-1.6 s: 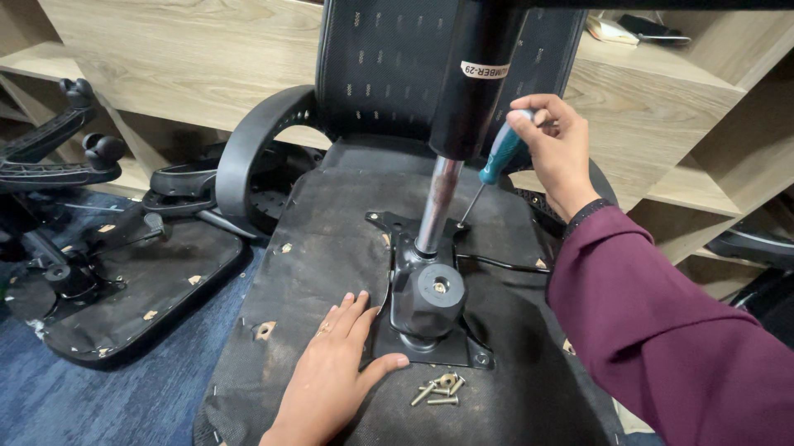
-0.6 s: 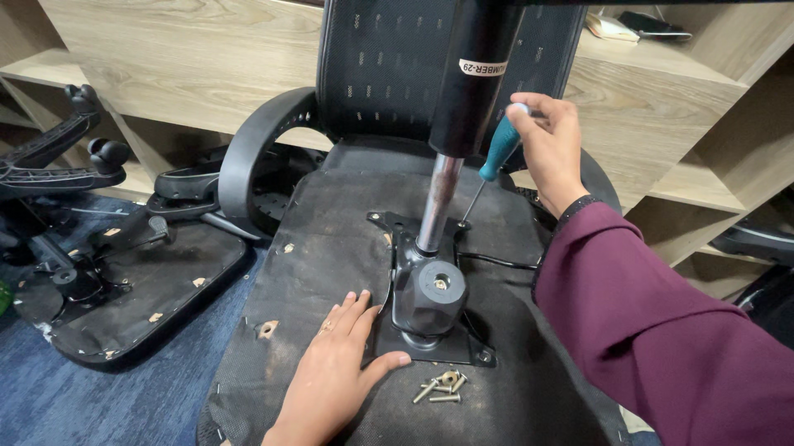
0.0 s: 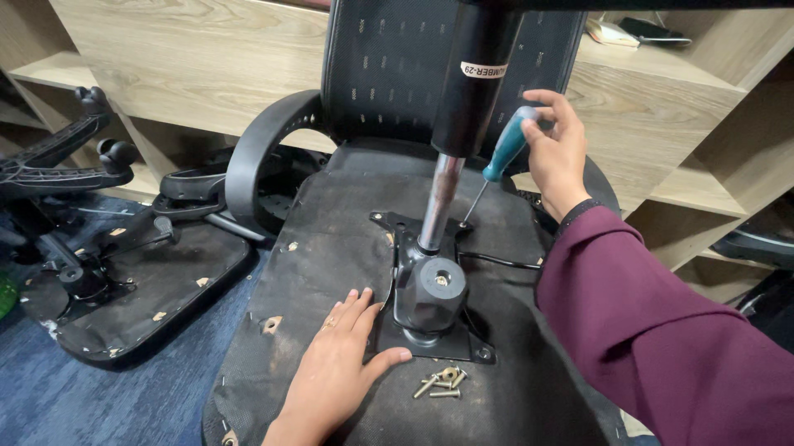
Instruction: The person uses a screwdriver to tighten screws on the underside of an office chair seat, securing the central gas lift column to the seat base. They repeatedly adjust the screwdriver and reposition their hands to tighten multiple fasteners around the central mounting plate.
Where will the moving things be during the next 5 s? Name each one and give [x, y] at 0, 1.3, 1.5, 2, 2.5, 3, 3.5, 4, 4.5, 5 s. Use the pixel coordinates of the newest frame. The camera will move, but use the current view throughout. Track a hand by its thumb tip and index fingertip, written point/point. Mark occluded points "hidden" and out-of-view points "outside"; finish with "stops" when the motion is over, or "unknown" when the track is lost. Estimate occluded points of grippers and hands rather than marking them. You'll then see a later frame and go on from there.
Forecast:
right hand: [523, 124]/[525, 99] [508, 117]/[520, 105] [516, 118]/[521, 99] [518, 118]/[525, 108] [517, 119]/[522, 105] [518, 115]/[522, 102] [511, 117]/[518, 104] [528, 116]/[522, 95] [513, 121]/[519, 101] [505, 114]/[511, 104]

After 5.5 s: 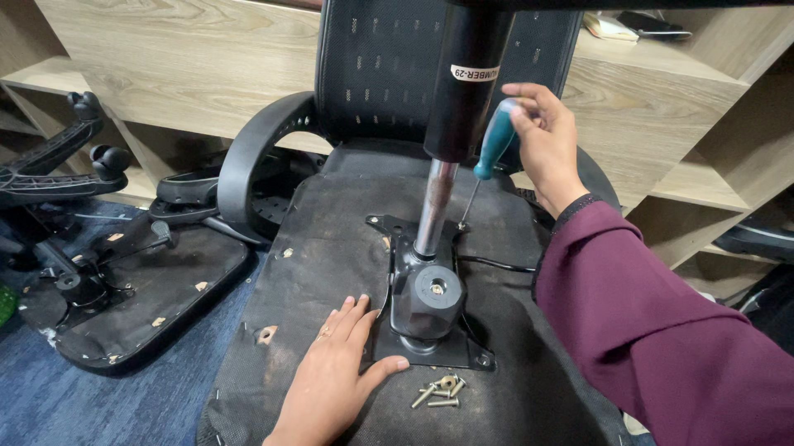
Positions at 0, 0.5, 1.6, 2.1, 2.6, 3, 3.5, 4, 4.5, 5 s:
left hand: [405, 361]/[369, 306] [404, 362]/[368, 305] [406, 362]/[368, 305] [404, 363]/[369, 308] [404, 362]/[370, 306] [404, 362]/[367, 304] [403, 363]/[368, 306] [404, 363]/[369, 306] [405, 363]/[370, 305] [380, 304]/[364, 276]
right hand: [510, 111]/[504, 91] [508, 118]/[513, 97] [501, 114]/[504, 95] [504, 118]/[511, 102] [512, 109]/[511, 93] [519, 107]/[518, 87] [518, 107]/[514, 87] [522, 110]/[523, 100] [520, 113]/[525, 100] [529, 109]/[521, 85]

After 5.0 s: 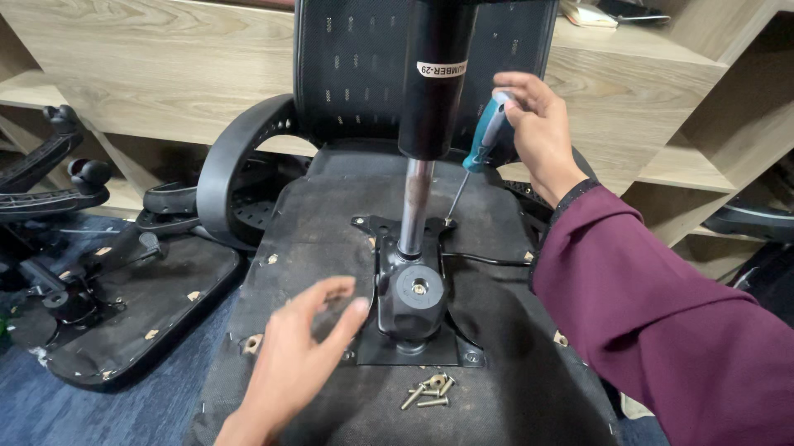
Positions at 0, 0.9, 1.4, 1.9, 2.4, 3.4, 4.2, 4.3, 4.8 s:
teal-handled screwdriver: [476, 156] [492, 130] [480, 125] [499, 129] [495, 132] [505, 134] [480, 121] stops
left hand: [362, 306]/[348, 279] [492, 149]/[481, 100] [505, 124]/[480, 94] [514, 133]/[486, 109] [510, 132]/[484, 113] [518, 139]/[498, 113] [492, 124]/[468, 107] [490, 122]/[458, 105] [508, 127]/[457, 97]
right hand: [504, 103]/[495, 80] [509, 115]/[496, 97] [479, 259]/[489, 253] [506, 262]/[530, 276] [504, 263]/[541, 281] [501, 263]/[535, 281] [503, 265]/[535, 283] [503, 266]/[535, 284] [539, 176]/[542, 169]

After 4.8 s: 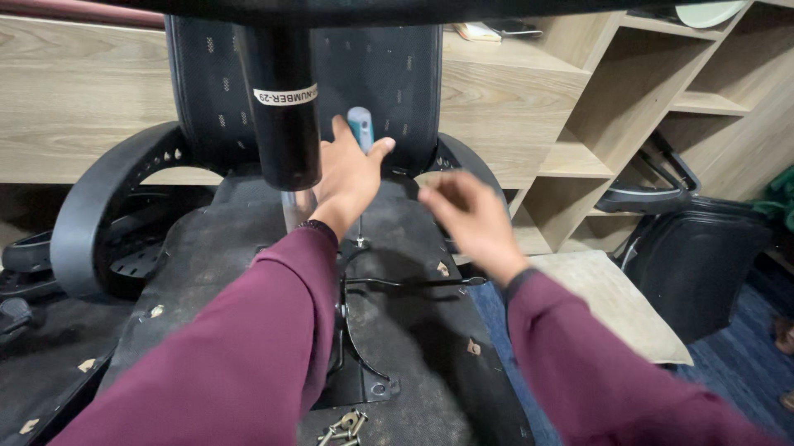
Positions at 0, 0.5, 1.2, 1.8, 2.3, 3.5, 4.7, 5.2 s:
teal-handled screwdriver: [362, 141] [359, 170] [360, 172] [370, 177] stops
left hand: [389, 145]/[336, 117] [385, 186]/[350, 159] [357, 274]/[360, 274] stops
right hand: [418, 194]/[424, 185] [358, 124]/[366, 103] [364, 126]/[361, 103] [370, 130]/[372, 111] [389, 134]/[383, 111] [382, 125]/[376, 100] stops

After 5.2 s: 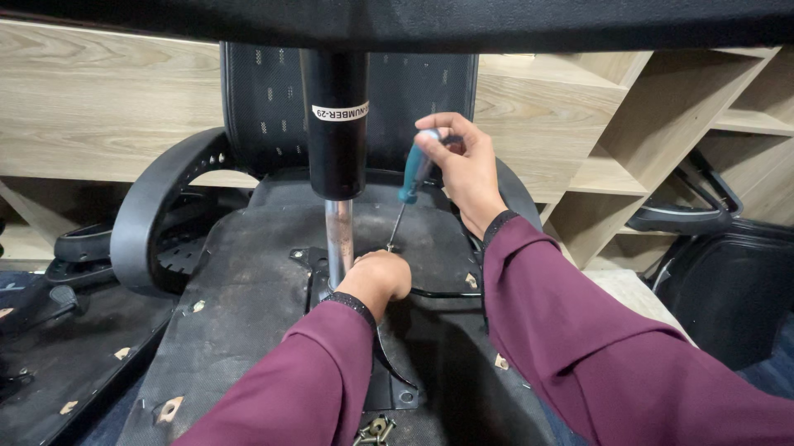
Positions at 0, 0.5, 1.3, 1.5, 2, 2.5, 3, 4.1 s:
left hand: [386, 285]/[388, 283] [386, 288]/[388, 285] [386, 287]/[388, 283] [385, 288]/[387, 284] [384, 287]/[385, 285] [407, 297]/[400, 289] [391, 299]/[382, 321] [388, 297]/[384, 312]

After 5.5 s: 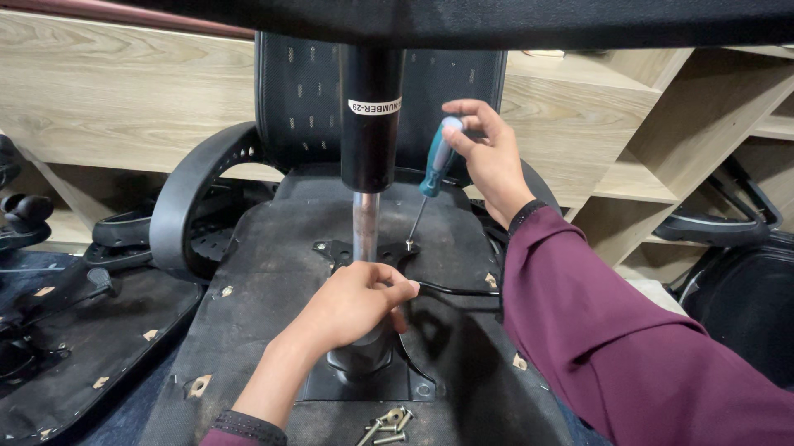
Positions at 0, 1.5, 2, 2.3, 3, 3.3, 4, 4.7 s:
teal-handled screwdriver: [432, 181] [456, 244] [458, 244] [469, 246] [467, 241] [496, 281] [495, 297] [483, 313]
small metal screw: [409, 245] hidden hidden hidden [427, 390] [402, 402] hidden hidden
left hand: [414, 288]/[410, 301] [414, 243]/[419, 244] [419, 237]/[422, 235] [449, 240]/[449, 241] [420, 406]/[428, 365] [389, 403]/[390, 368] [418, 428]/[420, 409] [406, 432]/[419, 412]
right hand: [446, 129]/[441, 110] [467, 267]/[484, 250] [473, 261]/[488, 248] [481, 256]/[492, 243] [521, 262]/[518, 259] [552, 320]/[540, 312] [549, 338]/[530, 330] [554, 337]/[532, 328]

